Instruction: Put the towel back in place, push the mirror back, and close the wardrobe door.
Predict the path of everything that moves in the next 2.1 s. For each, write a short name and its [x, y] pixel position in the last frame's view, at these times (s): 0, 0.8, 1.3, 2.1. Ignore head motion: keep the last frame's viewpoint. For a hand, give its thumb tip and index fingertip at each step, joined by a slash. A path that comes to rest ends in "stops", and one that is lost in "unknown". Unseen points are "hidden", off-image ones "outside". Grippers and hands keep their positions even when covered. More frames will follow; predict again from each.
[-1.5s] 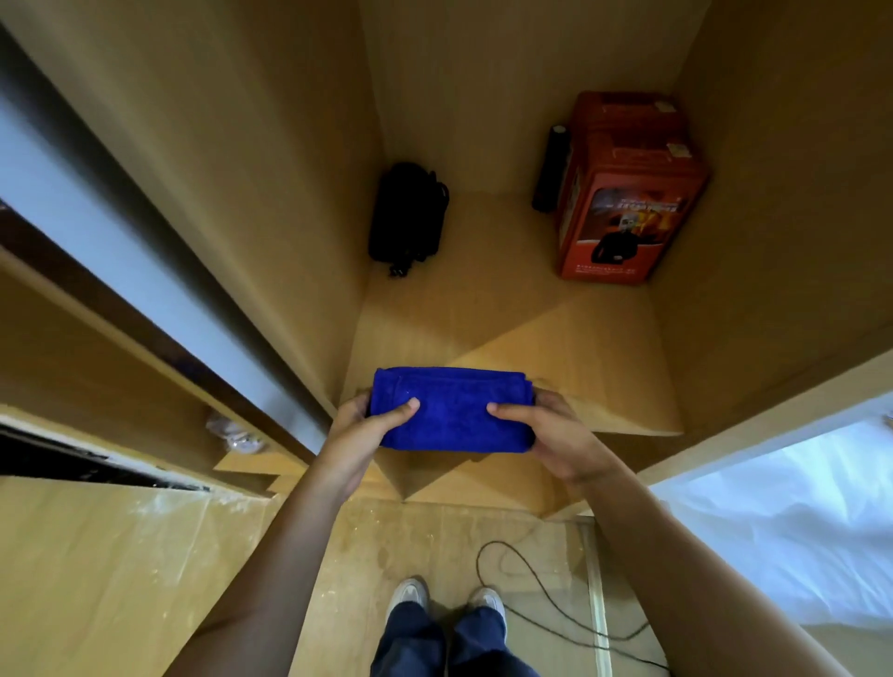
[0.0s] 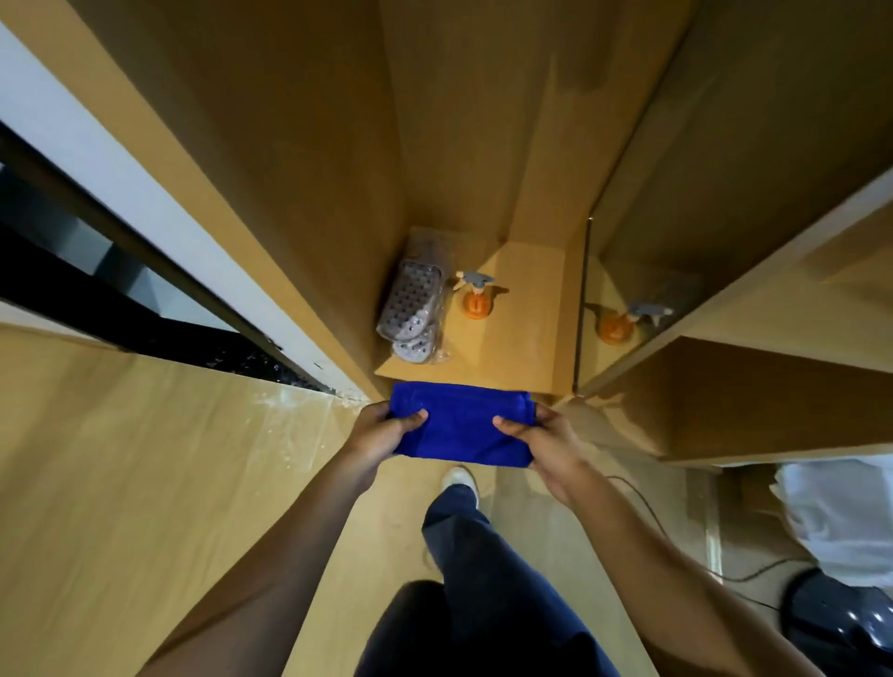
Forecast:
folded blue towel: [462, 423] [467, 355] [480, 337] [481, 336]
left hand: [426, 409]/[423, 405] [446, 346]/[445, 342] [464, 329]/[458, 326] [474, 340]/[473, 321]
right hand: [492, 421]/[497, 407] [489, 354]/[495, 353] [499, 337]/[506, 337] [490, 334]/[501, 323]

